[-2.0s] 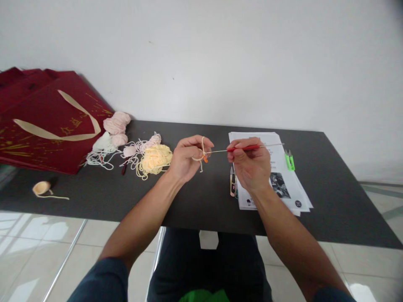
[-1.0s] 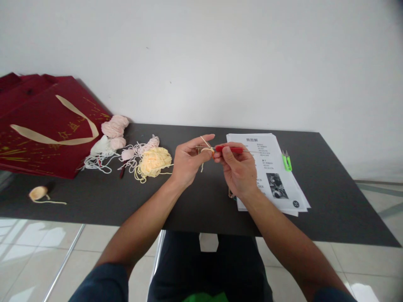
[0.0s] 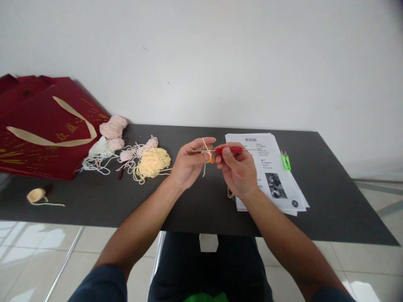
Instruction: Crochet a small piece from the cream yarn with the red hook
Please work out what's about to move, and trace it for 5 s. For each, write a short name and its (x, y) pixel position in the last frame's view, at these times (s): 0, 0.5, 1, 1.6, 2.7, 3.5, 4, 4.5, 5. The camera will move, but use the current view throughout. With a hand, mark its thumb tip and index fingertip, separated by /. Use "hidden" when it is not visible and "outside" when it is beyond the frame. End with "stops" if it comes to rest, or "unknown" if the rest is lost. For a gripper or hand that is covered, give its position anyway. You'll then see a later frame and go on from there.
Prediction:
red crochet hook: (229, 150) (231, 149) (235, 148) (243, 150) (223, 169) (235, 151) (239, 157) (240, 149) (232, 148)
small cream crochet piece with orange marker: (209, 156) (208, 153) (207, 151) (206, 150) (202, 145) (208, 152) (202, 154) (206, 152) (206, 150)
left hand: (213, 155)/(214, 140) (213, 152)/(209, 138) (212, 150)/(207, 137) (210, 150)/(206, 137) (203, 144)/(196, 135) (212, 152)/(207, 134) (204, 152)/(207, 139) (210, 153)/(207, 145) (210, 150)/(208, 145)
right hand: (224, 148)/(223, 148) (224, 148)/(226, 147) (227, 146)/(231, 147) (232, 148)/(237, 148) (216, 168)/(211, 164) (226, 151)/(230, 149) (226, 155)/(231, 154) (232, 148)/(235, 148) (226, 144)/(226, 145)

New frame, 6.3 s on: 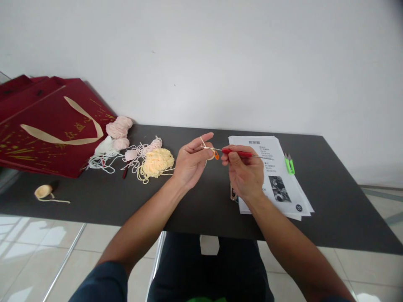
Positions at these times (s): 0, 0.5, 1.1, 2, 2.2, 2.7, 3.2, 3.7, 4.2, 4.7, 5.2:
red crochet hook: (237, 153) (244, 153) (245, 154) (231, 152) (231, 152) (236, 153) (245, 155) (239, 164) (228, 169) (242, 157) (247, 155)
small cream crochet piece with orange marker: (212, 153) (209, 153) (203, 160) (212, 154) (212, 154) (211, 153) (209, 153) (208, 150) (208, 147) (212, 154) (210, 156)
left hand: (216, 151)/(213, 135) (212, 153)/(211, 134) (204, 157)/(212, 146) (219, 155)/(217, 141) (219, 155)/(215, 138) (217, 154)/(212, 136) (213, 152)/(209, 136) (211, 149)/(206, 137) (211, 146)/(205, 132) (218, 153)/(215, 138) (213, 154)/(215, 142)
right hand: (228, 152)/(231, 150) (234, 152)/(240, 151) (234, 154)/(239, 153) (228, 150)/(228, 148) (227, 150)/(228, 149) (229, 151)/(232, 151) (234, 153)/(239, 153) (229, 161)/(229, 160) (219, 167)/(217, 161) (230, 155)/(235, 154) (232, 153)/(239, 153)

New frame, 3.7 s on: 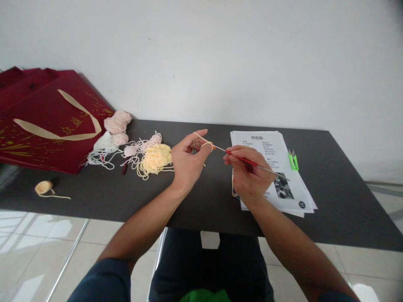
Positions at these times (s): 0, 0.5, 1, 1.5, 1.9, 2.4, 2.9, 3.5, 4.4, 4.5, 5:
red crochet hook: (242, 159) (230, 164) (245, 152) (250, 150) (251, 152) (248, 147) (238, 146) (239, 147) (247, 145) stops
small cream crochet piece with orange marker: (209, 145) (209, 142) (213, 149) (211, 151) (209, 156) (211, 153) (213, 149) (213, 148) (209, 149) (208, 149) (202, 154)
left hand: (212, 144)/(207, 131) (212, 140)/(206, 127) (219, 148)/(216, 133) (214, 149)/(216, 137) (212, 154)/(216, 143) (216, 153)/(216, 145) (218, 147)/(219, 142) (218, 145)/(213, 129) (214, 147)/(213, 129) (213, 147)/(213, 130) (206, 149)/(213, 140)
right hand: (231, 156)/(231, 155) (220, 163)/(218, 156) (232, 150)/(237, 149) (234, 148)/(241, 148) (235, 150)/(243, 150) (238, 146)/(245, 146) (232, 143)/(234, 143) (230, 145)/(233, 143) (237, 145)/(243, 143) (236, 147)/(242, 145) (235, 147)/(242, 147)

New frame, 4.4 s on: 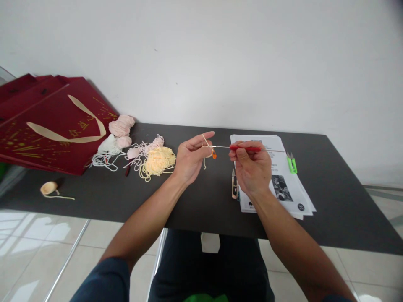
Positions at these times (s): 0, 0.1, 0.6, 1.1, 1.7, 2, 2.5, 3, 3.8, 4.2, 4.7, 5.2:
red crochet hook: (246, 148) (245, 150) (245, 151) (234, 147) (233, 149) (234, 149) (242, 151) (248, 152) (237, 164) (230, 165) (243, 154) (246, 157)
small cream crochet piece with orange marker: (210, 152) (209, 152) (204, 157) (214, 151) (214, 152) (214, 151) (214, 152) (212, 151) (208, 146) (210, 145) (214, 152) (212, 153)
left hand: (215, 150)/(214, 133) (214, 150)/(214, 134) (207, 152)/(214, 143) (222, 152)/(219, 148) (220, 152)/(218, 137) (220, 152)/(217, 138) (217, 152)/(215, 138) (215, 150)/(213, 138) (210, 146)/(207, 138) (213, 145)/(207, 133) (219, 150)/(214, 135) (212, 151)/(215, 141)
right hand: (236, 149)/(242, 146) (235, 150)/(242, 148) (235, 150)/(241, 150) (231, 146)/(232, 145) (228, 146)/(230, 146) (228, 147)/(230, 147) (233, 150)/(239, 150) (237, 150)/(243, 151) (227, 161)/(228, 159) (220, 162)/(221, 157) (232, 152)/(237, 150) (234, 154)/(237, 154)

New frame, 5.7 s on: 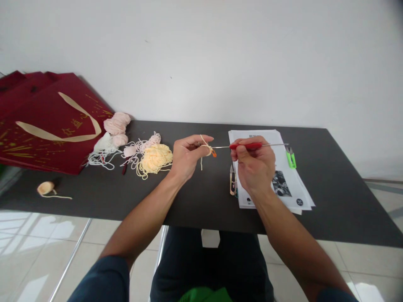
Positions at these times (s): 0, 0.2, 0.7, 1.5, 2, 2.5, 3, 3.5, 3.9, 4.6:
red crochet hook: (246, 146) (236, 144) (233, 145) (225, 160) (238, 145) (243, 147) (242, 149) (231, 144) stops
small cream crochet piece with orange marker: (209, 151) (212, 149) (211, 148) (208, 145) (209, 150) (205, 152) (198, 156) (209, 147) stops
left hand: (213, 150)/(213, 139) (217, 147)/(215, 142) (215, 147)/(213, 138) (211, 139)/(207, 129) (215, 147)/(212, 131) (210, 149)/(212, 132) (202, 153)/(212, 144) (216, 147)/(213, 141) (216, 147)/(214, 136) (216, 148)/(212, 130)
right hand: (235, 145)/(243, 145) (231, 142)/(233, 143) (227, 142)/(228, 142) (215, 160)/(215, 154) (229, 145)/(235, 143) (233, 147)/(241, 144) (232, 149)/(239, 147) (228, 143)/(229, 141) stops

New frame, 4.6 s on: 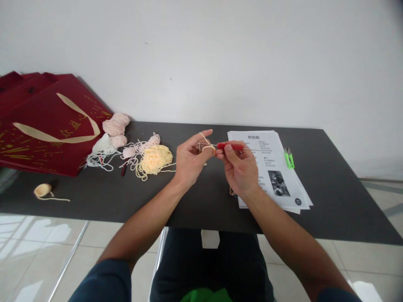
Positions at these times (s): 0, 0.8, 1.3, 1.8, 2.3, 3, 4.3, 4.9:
red crochet hook: (230, 147) (236, 147) (244, 147) (241, 152) (240, 148) (239, 153) (228, 165) (225, 163)
left hand: (216, 148)/(212, 131) (214, 147)/(210, 133) (211, 145)/(207, 133) (209, 143)/(203, 133) (208, 143)/(202, 133) (208, 144)/(202, 135) (207, 142)/(200, 133) (209, 142)/(200, 133)
right hand: (226, 145)/(227, 144) (229, 146)/(235, 145) (234, 145)/(241, 145) (229, 149)/(236, 148) (232, 147)/(237, 145) (228, 151)/(233, 149) (220, 165)/(216, 160) (216, 162)/(214, 155)

